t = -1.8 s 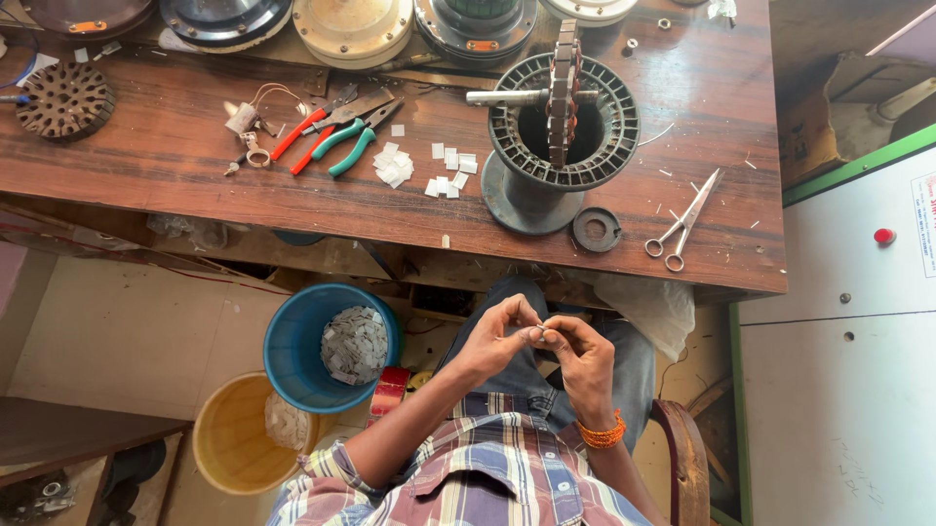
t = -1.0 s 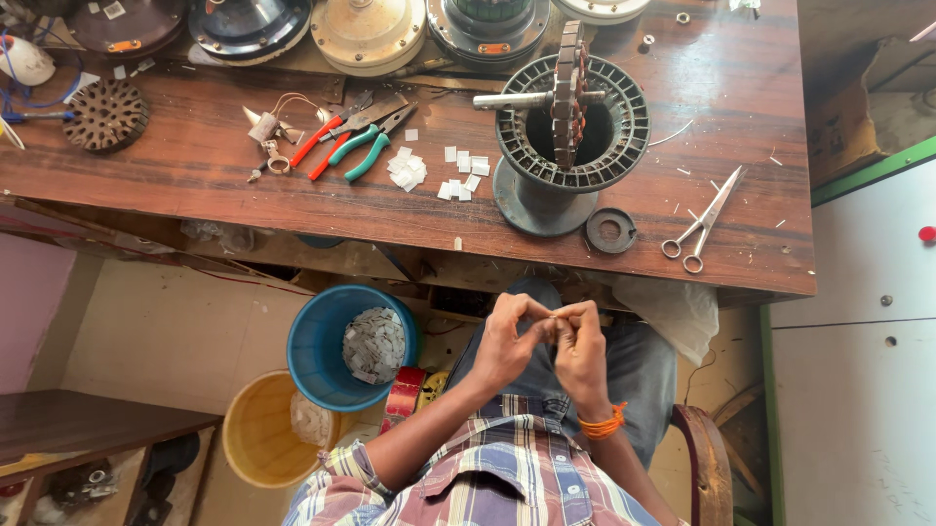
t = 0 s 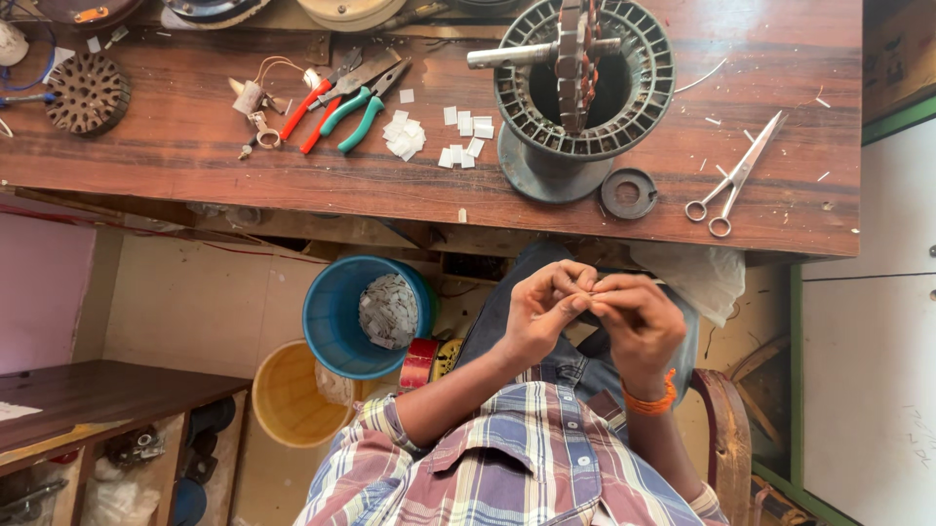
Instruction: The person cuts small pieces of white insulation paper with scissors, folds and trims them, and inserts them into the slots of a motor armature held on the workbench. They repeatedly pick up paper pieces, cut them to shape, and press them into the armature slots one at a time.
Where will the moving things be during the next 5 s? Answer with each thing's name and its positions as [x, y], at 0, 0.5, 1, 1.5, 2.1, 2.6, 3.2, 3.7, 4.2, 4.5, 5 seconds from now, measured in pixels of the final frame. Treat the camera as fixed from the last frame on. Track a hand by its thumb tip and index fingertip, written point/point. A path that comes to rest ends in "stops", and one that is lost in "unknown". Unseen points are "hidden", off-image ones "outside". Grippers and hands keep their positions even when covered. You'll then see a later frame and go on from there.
small white insulation paper piece: [589, 295] [576, 142] hidden hidden hidden hidden hidden hidden hidden hidden hidden
motor armature with steel shaft: [576, 51] [574, 69] [592, 44] [610, 44] [600, 50] [626, 61] [646, 42] [610, 54] [592, 71] [594, 77] [582, 93]
left hand: [590, 299]/[583, 302] [577, 148]/[532, 90] [582, 98]/[543, 3] [579, 113]/[551, 17] [571, 110]/[541, 20] [569, 151]/[536, 87] [567, 130]/[493, 16] [507, 129]/[467, 38] [485, 143]/[435, 38] [500, 150]/[473, 71] [502, 176]/[459, 82]
right hand: [590, 299]/[599, 294] [587, 139]/[596, 145] [597, 44]/[597, 49] [606, 58]/[615, 49] [575, 60]/[573, 50] [600, 112]/[598, 84] [595, 89]/[591, 53] [539, 114]/[531, 72] [535, 149]/[524, 86] [553, 159]/[532, 99] [546, 185]/[538, 111]

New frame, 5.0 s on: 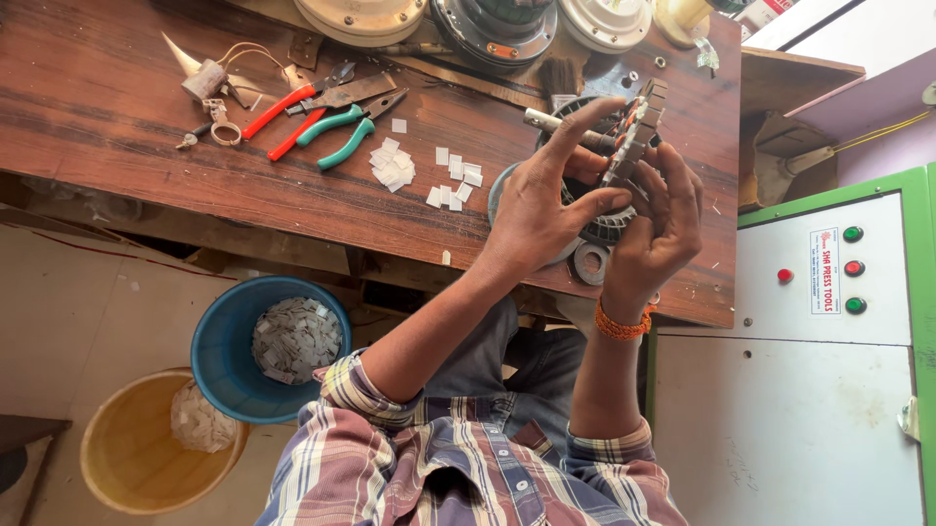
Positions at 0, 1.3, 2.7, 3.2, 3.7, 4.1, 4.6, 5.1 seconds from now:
small white insulation paper piece: hidden hidden hidden hidden hidden [627, 260] [559, 318] [566, 335]
motor armature with steel shaft: [633, 140] [638, 130] [635, 141] [636, 158] [628, 170] [646, 174] stops
left hand: [629, 205]/[614, 101] [645, 192]/[626, 86] [661, 150]/[616, 10] [657, 143]/[665, 122] [638, 161]/[645, 150] [611, 250]/[613, 189] [562, 306]/[556, 252] [562, 353]/[557, 344]
right hand: [638, 220]/[664, 147] [690, 162]/[671, 148] [680, 157]/[682, 108] [675, 182]/[689, 132] [681, 204]/[689, 165] [682, 274]/[686, 262] [573, 320]/[577, 311] [554, 348]/[553, 337]

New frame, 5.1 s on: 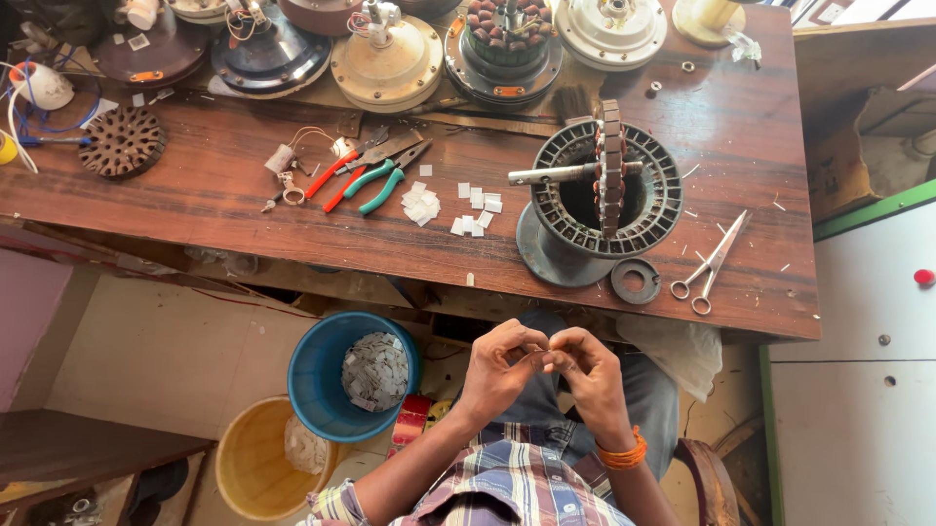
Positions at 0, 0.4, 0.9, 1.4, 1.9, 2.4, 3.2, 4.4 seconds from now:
small white insulation paper piece: [547, 338] [553, 351] [561, 369] [588, 375] [615, 383] [601, 391] [612, 415] [623, 436]
left hand: [551, 357]/[546, 348] [553, 370]/[558, 363] [555, 365]/[552, 358] [574, 370]/[571, 361] [578, 392]/[588, 359] [594, 406]/[594, 386] [603, 414]/[615, 404] [605, 435]/[615, 425]
right hand: [550, 355]/[551, 345] [554, 367]/[552, 366] [556, 377]/[560, 364] [581, 364]/[584, 365] [629, 376]/[627, 371] [607, 394]/[611, 385] [617, 387]/[608, 390] [617, 437]/[628, 437]

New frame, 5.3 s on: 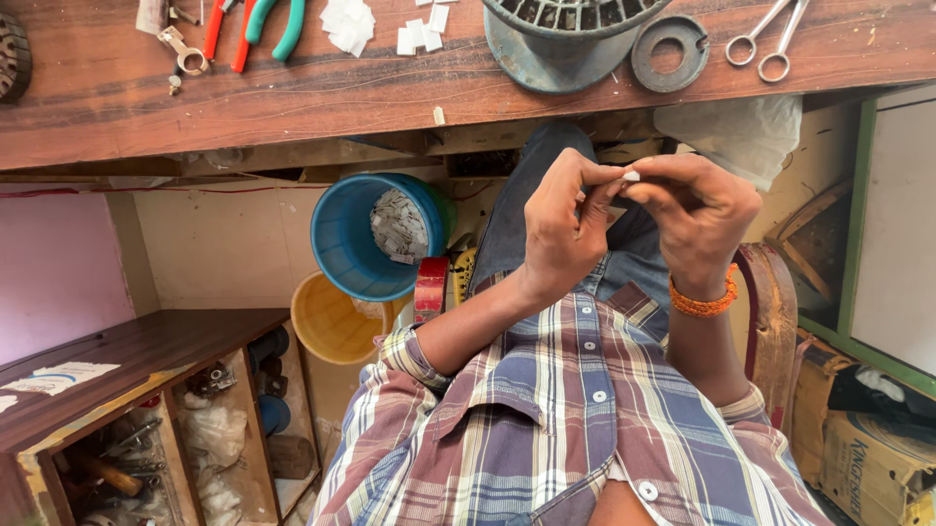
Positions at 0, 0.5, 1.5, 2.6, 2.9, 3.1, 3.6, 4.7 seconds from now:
small white insulation paper piece: [630, 177] [620, 173] [636, 201] [598, 258] [598, 223] [593, 213] [635, 236] hidden
left hand: [617, 178]/[617, 170] [612, 175]/[608, 174] [629, 215]/[626, 202] [591, 277]/[594, 250] [587, 236]/[609, 226] [594, 210]/[597, 200] [618, 243]/[621, 230] outside
right hand: [632, 176]/[644, 162] [623, 169]/[630, 163] [652, 196]/[639, 185] [628, 249]/[621, 217] [642, 209]/[643, 185] [637, 214]/[622, 196] [635, 224]/[653, 220] [722, 309]/[667, 275]

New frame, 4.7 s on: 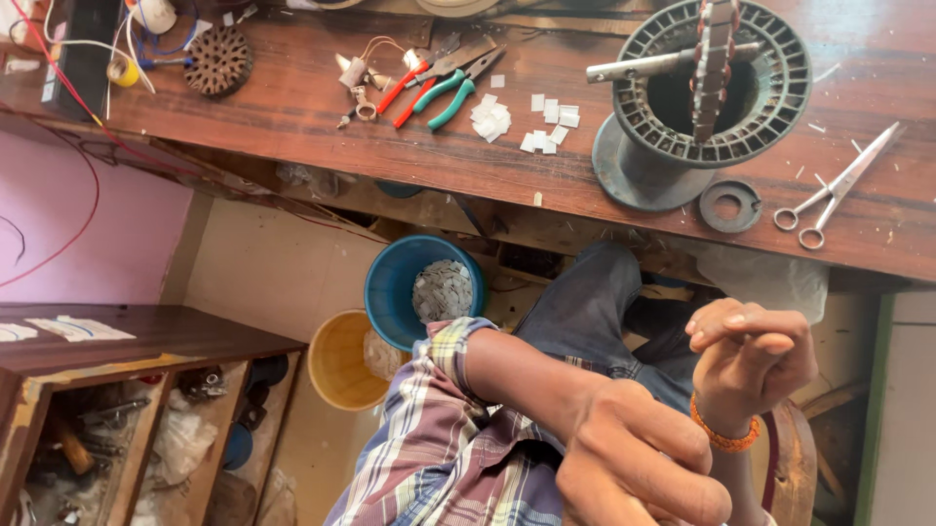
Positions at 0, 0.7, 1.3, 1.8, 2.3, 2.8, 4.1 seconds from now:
small white insulation paper piece: hidden [730, 331] hidden hidden hidden [756, 400] [631, 312]
left hand: [685, 492]/[651, 501] [710, 330]/[716, 321] [675, 316]/[692, 298] [658, 389]/[647, 365] [451, 389]/[532, 344] [611, 352]/[605, 332] [622, 306]/[634, 303]
right hand: [785, 349]/[733, 327] [771, 375]/[771, 326] [703, 303]/[711, 303] outside [771, 503]/outside [758, 391]/[768, 378] [655, 318]/[650, 311]

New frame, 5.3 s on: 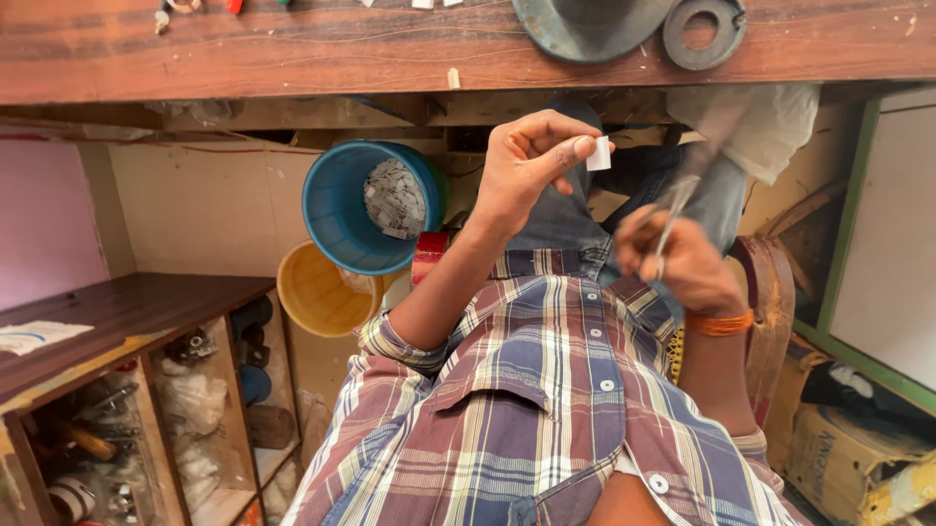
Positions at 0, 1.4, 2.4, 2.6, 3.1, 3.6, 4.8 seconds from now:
small white insulation paper piece: [598, 153] [570, 151] [572, 146] [572, 146] [575, 146] [573, 149] hidden
steel scissors: [684, 193] [583, 197] [584, 192] [585, 191] [589, 194] [593, 201] [724, 199]
left hand: [583, 145]/[593, 134] [559, 141]/[563, 134] [560, 136]/[563, 134] [561, 134]/[564, 132] [563, 134]/[567, 135] [564, 136]/[568, 137] [614, 217]/[617, 186]
right hand: [632, 268]/[624, 242] [572, 301]/[544, 243] [578, 295]/[556, 253] [581, 293]/[559, 254] [588, 290]/[565, 255] [600, 282]/[584, 263] [623, 213]/[628, 194]

